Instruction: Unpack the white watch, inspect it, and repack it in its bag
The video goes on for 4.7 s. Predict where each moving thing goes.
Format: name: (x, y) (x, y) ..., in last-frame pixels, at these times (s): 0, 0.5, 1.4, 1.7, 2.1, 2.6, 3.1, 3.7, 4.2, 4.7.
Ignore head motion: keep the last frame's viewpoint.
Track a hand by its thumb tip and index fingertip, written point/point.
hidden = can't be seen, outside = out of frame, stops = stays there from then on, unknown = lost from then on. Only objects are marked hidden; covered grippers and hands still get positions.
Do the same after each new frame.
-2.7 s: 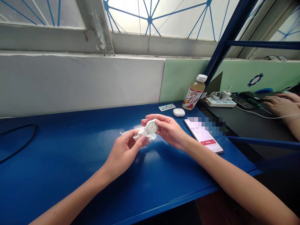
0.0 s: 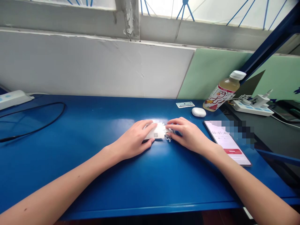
clear plastic bag with white card: (157, 131) (157, 133) (157, 134) (158, 134) (158, 133) (157, 134) (156, 134) (160, 134) (163, 130) (161, 137)
left hand: (152, 139)/(158, 126) (153, 139)/(160, 128) (156, 143)/(160, 129) (156, 142)/(160, 129) (155, 142)/(160, 129) (155, 142)/(160, 130) (155, 142)/(163, 133) (155, 139)/(163, 128) (155, 138)/(166, 133) (159, 133)/(157, 133)
right hand: (169, 134)/(165, 130) (171, 138)/(164, 137) (170, 137)/(163, 133) (168, 139)/(163, 134) (167, 139)/(163, 134) (167, 144)/(159, 134) (165, 144)/(161, 137) (173, 130)/(163, 124) (177, 127)/(174, 124) (169, 125)/(167, 127)

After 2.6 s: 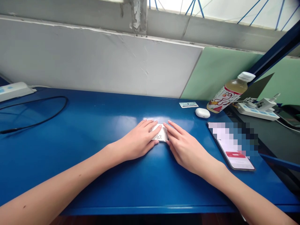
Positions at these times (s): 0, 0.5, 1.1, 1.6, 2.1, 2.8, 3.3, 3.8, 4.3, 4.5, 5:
white wristwatch: hidden hidden hidden (171, 128) (168, 131) (169, 133) stops
clear plastic bag with white card: (160, 133) (159, 133) (163, 133) (167, 129) (164, 136) (168, 138) (168, 138) (165, 139) stops
left hand: (157, 141)/(163, 129) (157, 140)/(165, 132) (157, 138)/(166, 127) (158, 137)/(170, 132) (162, 132)/(160, 132) (153, 128)/(153, 127) (154, 131)/(153, 128) (154, 132)/(153, 126) (157, 131)/(154, 121) (163, 153)/(162, 121) (163, 155)/(162, 123)
right hand: (170, 143)/(162, 133) (167, 144)/(163, 136) (176, 130)/(166, 123) (182, 127)/(179, 123) (173, 124)/(170, 126) (176, 125)/(174, 126) (174, 149)/(169, 120) (169, 154)/(164, 123) (177, 154)/(172, 119) stops

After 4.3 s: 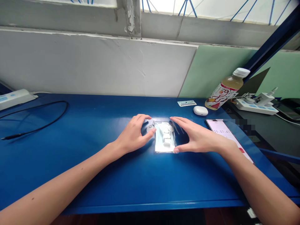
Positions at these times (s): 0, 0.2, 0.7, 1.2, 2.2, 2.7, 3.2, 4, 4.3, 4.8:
clear plastic bag with white card: (165, 137) (165, 137) (164, 137) (164, 136) (163, 132) (163, 132) (162, 131) (165, 136) stops
left hand: (155, 130)/(153, 121) (162, 152)/(160, 120) (162, 153)/(160, 122) (160, 149)/(158, 121) (156, 144)/(155, 123) (156, 142)/(156, 123) (157, 141)/(155, 124) (159, 147)/(160, 126) (158, 147)/(158, 125) (153, 149)/(152, 125)
right hand: (176, 151)/(170, 118) (175, 154)/(169, 120) (176, 153)/(170, 119) (176, 142)/(172, 121) (179, 144)/(174, 122) (179, 145)/(173, 123) (178, 139)/(169, 127) (174, 128)/(173, 129) (178, 149)/(171, 126) (177, 152)/(172, 127)

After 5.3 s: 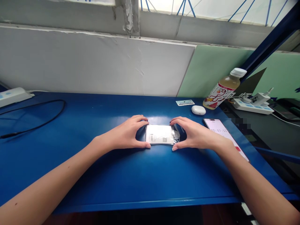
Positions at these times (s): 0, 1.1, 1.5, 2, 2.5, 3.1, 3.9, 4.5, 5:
white wristwatch: hidden hidden hidden hidden (173, 133) (171, 131) (179, 133) (186, 115) (175, 115)
left hand: (151, 148)/(150, 124) (158, 145)/(155, 128) (156, 145)/(155, 129) (153, 144)/(151, 127) (156, 142)/(156, 126) (155, 141)/(156, 124) (155, 143)/(155, 125) (154, 142)/(154, 125) (159, 135)/(152, 105)
right hand: (174, 151)/(170, 127) (171, 131)/(162, 127) (176, 129)/(163, 127) (174, 135)/(167, 131) (169, 138)/(165, 130) (178, 133)/(177, 132) (174, 138)/(172, 133) (188, 114)/(183, 114) (179, 118)/(173, 113)

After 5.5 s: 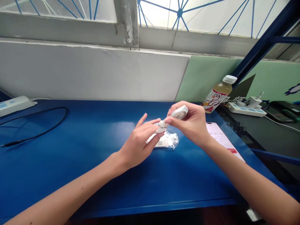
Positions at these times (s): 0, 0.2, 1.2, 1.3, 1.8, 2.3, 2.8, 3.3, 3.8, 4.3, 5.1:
white wristwatch: (176, 114) (163, 108) (157, 114) (157, 114) (158, 111) (159, 111) (159, 112) (158, 112) (158, 112) (163, 106) (155, 116)
left hand: (161, 134)/(166, 136) (165, 127)/(173, 136) (162, 128)/(168, 136) (162, 128)/(168, 135) (160, 125)/(166, 130) (163, 129)/(169, 134) (162, 128)/(168, 133) (162, 130)/(168, 134) (159, 126)/(167, 132) (139, 110)/(163, 123) (165, 128)/(169, 132)
right hand: (163, 120)/(171, 119) (162, 92)/(152, 105) (159, 102)/(141, 109) (159, 105)/(142, 109) (157, 99)/(155, 107) (153, 109)/(144, 101) (161, 98)/(144, 102) (161, 102)/(143, 108) (162, 103)/(147, 106) (167, 88)/(163, 97) (148, 108)/(143, 115)

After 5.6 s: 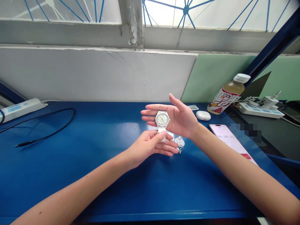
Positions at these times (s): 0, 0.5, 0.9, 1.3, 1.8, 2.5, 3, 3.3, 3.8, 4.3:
white wristwatch: (162, 121) (162, 120) (154, 111) (169, 131) (180, 130) (182, 137) (177, 137) (177, 137) (174, 138) hidden
left hand: (171, 131)/(174, 141) (168, 129)/(173, 138) (156, 124)/(156, 124) (163, 134)/(166, 128) (168, 151)/(165, 129) (166, 148)/(169, 134) (167, 150)/(169, 132) (167, 149)/(169, 132) (168, 149)/(169, 134) (168, 149)/(169, 135)
right hand: (168, 94)/(148, 108) (169, 94)/(148, 107) (160, 103)/(151, 103) (182, 138)/(173, 130) (189, 131)/(183, 128) (190, 141)/(181, 137) (183, 144)/(175, 141) (186, 142)/(177, 138) (179, 144)/(174, 140) (183, 138)/(177, 131)

